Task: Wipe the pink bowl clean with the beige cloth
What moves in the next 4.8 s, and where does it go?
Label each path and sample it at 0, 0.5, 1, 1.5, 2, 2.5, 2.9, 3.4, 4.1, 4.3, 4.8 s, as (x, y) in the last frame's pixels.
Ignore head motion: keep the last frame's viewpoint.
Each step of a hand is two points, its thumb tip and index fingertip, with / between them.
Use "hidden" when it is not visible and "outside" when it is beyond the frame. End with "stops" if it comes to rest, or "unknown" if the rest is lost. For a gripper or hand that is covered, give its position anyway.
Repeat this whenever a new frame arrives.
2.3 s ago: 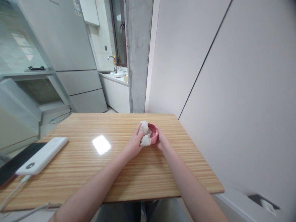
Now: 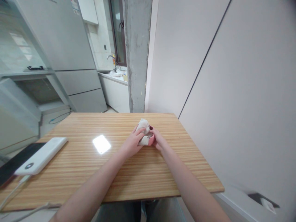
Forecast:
pink bowl: (150, 136) (149, 134) (149, 135) (148, 131) (150, 129) (144, 137) (147, 133) (141, 136) (141, 138) (143, 134) (144, 136)
beige cloth: (144, 131) (143, 131) (142, 130) (137, 122) (140, 124) (135, 125) stops
left hand: (143, 143)/(148, 138) (143, 141)/(146, 140) (146, 143)/(147, 137) (138, 130)/(139, 123) (142, 131)/(142, 126) (138, 128)/(140, 124) (142, 132)/(139, 124) (137, 127)/(138, 123) unknown
right hand: (149, 131)/(148, 128) (149, 130)/(151, 127) (149, 129)/(149, 125) (152, 130)/(151, 126) (152, 128)/(152, 124) (146, 130)/(145, 129) (149, 128)/(148, 126) (142, 132)/(142, 130) (143, 132)/(142, 130) (145, 130)/(146, 127) (148, 130)/(145, 129)

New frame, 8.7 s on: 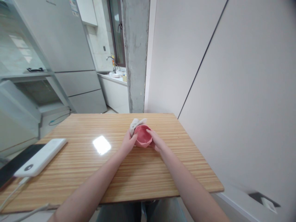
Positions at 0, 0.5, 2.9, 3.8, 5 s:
pink bowl: (143, 136) (144, 136) (148, 130) (142, 131) (160, 125)
beige cloth: (135, 125) (136, 124) hidden (132, 136) (138, 137)
right hand: (146, 129)/(145, 129) (148, 128)/(145, 129) (153, 126)/(152, 126) (147, 128)/(147, 128) (164, 124)/(162, 122)

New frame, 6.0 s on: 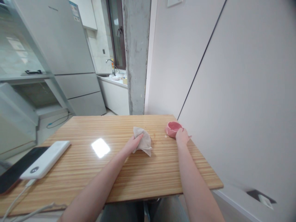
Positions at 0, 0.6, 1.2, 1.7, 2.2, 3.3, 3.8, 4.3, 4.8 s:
beige cloth: (143, 138) (144, 138) (145, 138) (143, 134) (141, 138) (152, 142) (187, 151) stops
right hand: (182, 129)/(180, 128) (149, 130)/(147, 129) (143, 137)/(145, 129) (156, 131)/(153, 127) (159, 136)/(157, 131) (161, 141)/(157, 136) (173, 144)/(170, 138) (142, 145)/(135, 140) (167, 129)/(169, 124)

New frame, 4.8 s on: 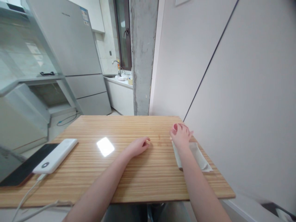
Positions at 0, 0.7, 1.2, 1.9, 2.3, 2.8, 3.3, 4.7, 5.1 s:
pink bowl: (179, 131) (152, 131) (112, 123) (99, 130) (99, 130) (99, 130) (99, 130) (98, 129) (126, 124)
beige cloth: (194, 157) (194, 157) (194, 157) (194, 156) (160, 152) (110, 151) (87, 153) stops
left hand: (148, 145)/(150, 143) (149, 142)/(150, 132) (117, 130)/(112, 129) (106, 134)/(101, 131) (146, 146)/(143, 137) (99, 148)/(96, 135) (97, 145)/(99, 140) (111, 129)/(105, 126) (130, 130)/(129, 131)
right hand: (173, 130)/(174, 126) (151, 139)/(152, 139) (154, 136)/(151, 133) (171, 143)/(170, 140) (154, 138)/(152, 136) (152, 138)/(150, 137) (153, 138)/(150, 137) (152, 135)/(150, 130) (155, 132)/(154, 128)

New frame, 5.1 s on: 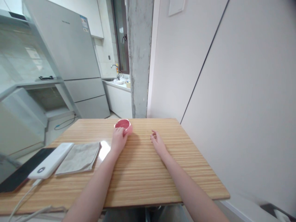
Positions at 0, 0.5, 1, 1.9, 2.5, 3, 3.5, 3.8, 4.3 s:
pink bowl: (123, 128) (146, 139) (147, 139) (149, 145) (155, 139) (155, 138) (155, 138) (151, 135) (154, 139)
beige cloth: (80, 158) (80, 158) (80, 158) (147, 135) (151, 141) (149, 139) (149, 138) (146, 136) (148, 139)
left hand: (127, 133)/(126, 135) (148, 146)/(147, 148) (84, 144)/(83, 138) (144, 140)/(147, 138) (153, 148)/(152, 149) (150, 147)/(151, 149) (151, 146)/(152, 147) (153, 144)/(152, 143) (154, 149)/(153, 149)

